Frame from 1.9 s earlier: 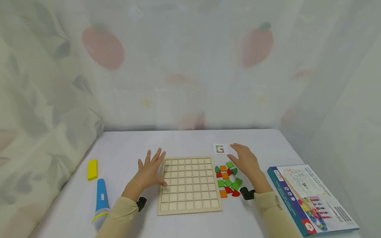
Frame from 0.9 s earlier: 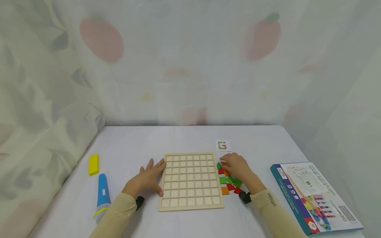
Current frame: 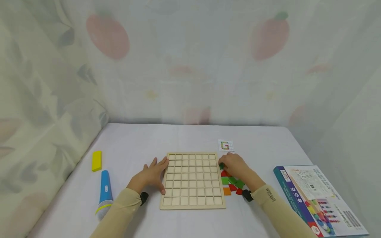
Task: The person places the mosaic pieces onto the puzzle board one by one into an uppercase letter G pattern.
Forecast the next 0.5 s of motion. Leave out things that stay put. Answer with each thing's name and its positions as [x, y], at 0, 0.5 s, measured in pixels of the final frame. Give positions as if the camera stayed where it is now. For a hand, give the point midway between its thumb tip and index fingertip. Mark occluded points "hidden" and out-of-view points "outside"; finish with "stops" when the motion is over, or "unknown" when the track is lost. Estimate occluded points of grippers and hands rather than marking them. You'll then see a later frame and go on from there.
dark green quarter-circle tile: [222, 165] [212, 159]
right hand: [217, 168] [207, 163]

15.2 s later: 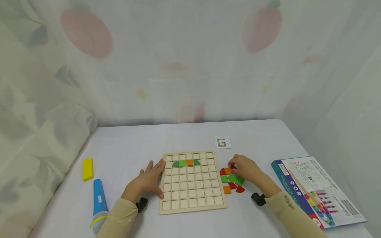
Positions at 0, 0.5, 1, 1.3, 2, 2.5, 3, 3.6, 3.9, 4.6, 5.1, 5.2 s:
light green square tile: [241, 178] [241, 178] [245, 177] [247, 175] [197, 169] [179, 170] [175, 172] stops
right hand: [225, 170] [233, 173] [239, 181] [239, 178] [191, 170] [173, 171] [170, 174] [170, 174] [181, 169] [222, 168] [223, 173] [223, 173]

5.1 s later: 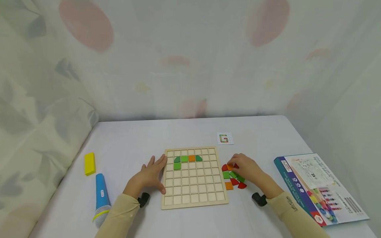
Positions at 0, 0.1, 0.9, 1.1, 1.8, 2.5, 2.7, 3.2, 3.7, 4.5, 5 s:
orange square tile: [230, 167] [230, 167] [217, 162] [206, 163] [178, 174] stops
light green square tile: [233, 175] [233, 175] [233, 175] [233, 175] [233, 175] [233, 175] [233, 175] [233, 175] [233, 175] [233, 170] [224, 163]
right hand: [225, 169] [225, 169] [211, 164] [200, 165] [173, 175] [170, 176] [176, 171] [206, 164] [228, 171] [227, 172] [219, 165]

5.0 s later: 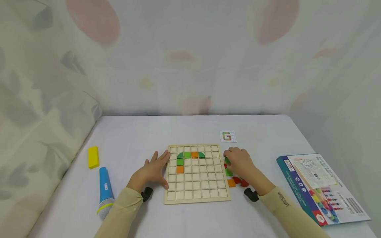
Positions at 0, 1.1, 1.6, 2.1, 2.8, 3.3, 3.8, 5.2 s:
light green square tile: [227, 161] [179, 178] stops
red quarter-circle tile: [239, 163] [239, 163] [239, 163] [239, 163] [239, 163] [239, 162] [238, 161] [181, 186]
right hand: [221, 162] [174, 180] [172, 176] [201, 165] [231, 163] [234, 163] [231, 164] [176, 187]

